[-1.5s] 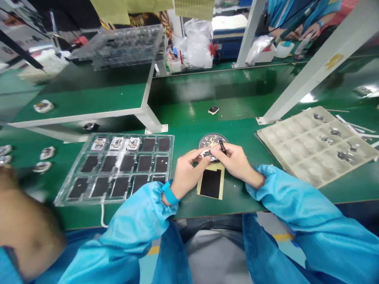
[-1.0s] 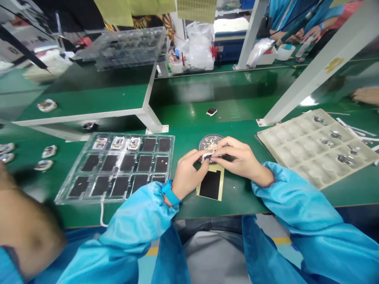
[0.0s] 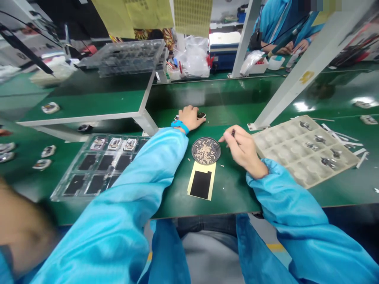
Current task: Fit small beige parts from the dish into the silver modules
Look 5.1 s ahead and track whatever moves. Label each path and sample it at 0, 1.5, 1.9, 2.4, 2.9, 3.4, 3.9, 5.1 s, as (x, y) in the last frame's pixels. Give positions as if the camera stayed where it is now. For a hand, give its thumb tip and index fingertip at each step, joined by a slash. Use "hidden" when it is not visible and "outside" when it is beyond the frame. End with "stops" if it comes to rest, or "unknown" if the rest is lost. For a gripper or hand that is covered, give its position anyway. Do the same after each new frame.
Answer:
black tweezers: (228, 136) (217, 155) (217, 155) (216, 154) (216, 155) (216, 155) (217, 155) (215, 157)
silver module: (193, 116) (126, 127) stops
silver module: hidden (190, 155) (195, 159) (192, 158) (196, 163) (196, 164) (197, 168) (197, 167)
left hand: (202, 119)/(197, 112) (193, 155)/(197, 148) (198, 156)/(196, 153) (199, 156)/(197, 153) (200, 163)/(201, 158) (199, 164)/(201, 160) (199, 168)/(202, 165) (199, 168)/(202, 164)
right hand: (225, 135)/(220, 143) (209, 160)/(213, 157) (209, 160)/(213, 158) (209, 160)/(213, 158) (209, 161)/(213, 158) (209, 161)/(213, 159) (209, 161)/(213, 159) (207, 164)/(207, 161)

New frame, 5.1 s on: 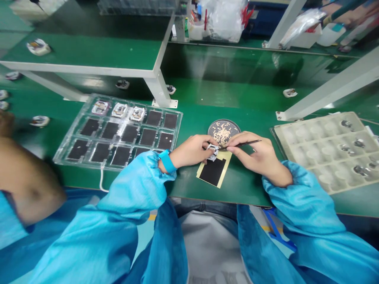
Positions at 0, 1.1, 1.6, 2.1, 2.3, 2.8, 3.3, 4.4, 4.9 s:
black tweezers: (242, 144) (249, 139) (372, 140) outside outside (256, 126) (243, 143) stops
silver module: (213, 151) (214, 144) (212, 135) (212, 141) (215, 143) (215, 144) (217, 140) (223, 142) (222, 142)
small dark metal cover: (361, 171) (361, 171) (369, 170) (373, 170) outside (250, 139) (231, 155) (225, 142) (225, 142)
left hand: (215, 152)/(218, 148) (216, 137)/(222, 136) (220, 141)/(214, 127) (222, 142)/(218, 136) (225, 144)/(221, 138) (225, 143)/(220, 140) (218, 129)/(222, 133) (226, 150)/(230, 134) (225, 149)/(230, 133)
right hand: (230, 151)/(231, 147) (243, 143)/(245, 140) (344, 145)/(348, 151) (360, 170)/outside (365, 159)/(378, 163) (243, 131)/(240, 127) (231, 149)/(232, 151) (230, 144)/(238, 144) (230, 143)/(237, 142)

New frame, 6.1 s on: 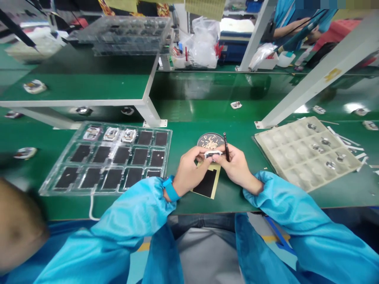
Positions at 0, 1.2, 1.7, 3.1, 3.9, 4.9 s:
black tweezers: (226, 148) (222, 154) (232, 137) (225, 153) (232, 154) (234, 153)
silver module: (213, 155) (209, 154) hidden (101, 114) stops
left hand: (211, 158)/(211, 154) (208, 158)/(213, 153) (200, 110)/(195, 104) (208, 157)/(208, 153) stops
right hand: (211, 155)/(214, 152) (217, 158)/(213, 154) (228, 138)/(224, 136) (216, 159)/(218, 157) (220, 160)/(219, 157) (219, 161)/(220, 156)

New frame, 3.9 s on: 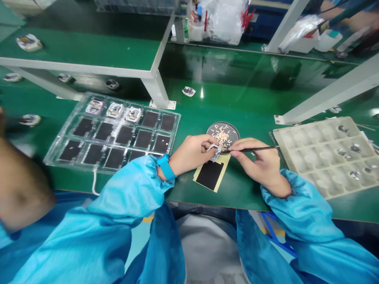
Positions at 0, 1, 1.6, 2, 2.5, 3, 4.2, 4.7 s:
black tweezers: (249, 149) (252, 149) (252, 148) (250, 146) (254, 150) hidden (244, 140) (240, 138)
silver module: (214, 152) (216, 151) (217, 150) (216, 148) (211, 140) (213, 147) (215, 137) (218, 140)
small dark metal cover: (354, 174) (354, 174) (354, 174) (354, 174) (359, 174) (362, 174) (224, 143) (224, 144)
left hand: (216, 152)/(219, 148) (216, 150)/(220, 145) (216, 152)/(221, 144) (218, 150)/(220, 143) (218, 147)/(214, 133) (225, 149)/(219, 143) (213, 133)/(217, 128) (219, 140)/(223, 129)
right hand: (232, 154)/(233, 151) (231, 155)/(235, 150) (229, 154)/(233, 151) (232, 150)/(234, 149) (253, 153)/(245, 159) (372, 166)/(378, 173) (224, 144)/(224, 144) (223, 143)/(224, 147)

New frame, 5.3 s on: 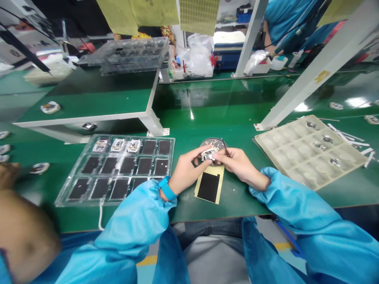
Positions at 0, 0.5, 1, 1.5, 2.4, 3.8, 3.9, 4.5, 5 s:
black tweezers: (226, 150) (227, 150) (227, 150) (224, 150) (224, 151) (232, 149) (233, 150) (223, 162) (229, 142)
silver module: (208, 155) (209, 156) (209, 158) (209, 159) (209, 159) (211, 161) (210, 161) (209, 164) (195, 128)
left hand: (211, 161)/(211, 146) (211, 160)/(209, 146) (209, 156)/(213, 148) (211, 156)/(214, 149) (211, 161)/(214, 152) (210, 162)/(214, 156) (210, 162)/(215, 157) (209, 163)/(214, 155) (193, 127)/(195, 124)
right hand: (213, 154)/(217, 160) (212, 156)/(218, 159) (212, 157)/(214, 151) (212, 155)/(212, 154) (210, 158)/(210, 155) (219, 158)/(221, 158) (220, 156)/(220, 156) (217, 164)/(213, 161) (224, 146)/(221, 142)

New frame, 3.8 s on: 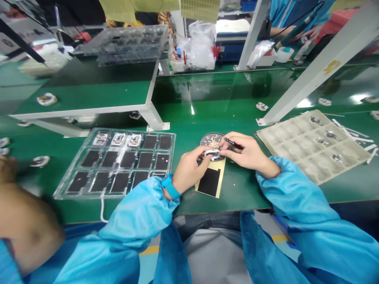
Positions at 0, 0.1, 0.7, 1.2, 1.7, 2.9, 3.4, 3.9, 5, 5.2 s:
black tweezers: (233, 144) (234, 144) (224, 156) (231, 137) hidden (233, 152) (240, 153) (242, 151) (237, 156) (236, 156)
silver module: (213, 153) (212, 153) (210, 157) (195, 122) (180, 128) stops
silver module: (134, 140) (134, 140) (134, 140) (134, 140) (134, 140) (136, 140) (152, 139) (213, 169) stops
yellow sheet with black pads: (210, 180) (210, 180) (210, 180) (210, 180) (213, 182) (220, 183) stops
left hand: (210, 156)/(215, 151) (211, 157)/(216, 151) (210, 158)/(215, 150) (194, 121)/(195, 119) (214, 221)/(222, 188) (142, 143)/(135, 143) (153, 134)/(157, 129) (217, 167)/(220, 164) (212, 165)/(219, 162) (212, 165)/(219, 162)
right hand: (220, 152)/(222, 152) (221, 151)/(221, 151) (217, 159)/(213, 155) (225, 140)/(222, 137) (217, 162)/(214, 132) (228, 157)/(229, 151) (234, 159)/(236, 156) (233, 160)/(235, 156) (226, 164)/(225, 162) (226, 164)/(224, 162)

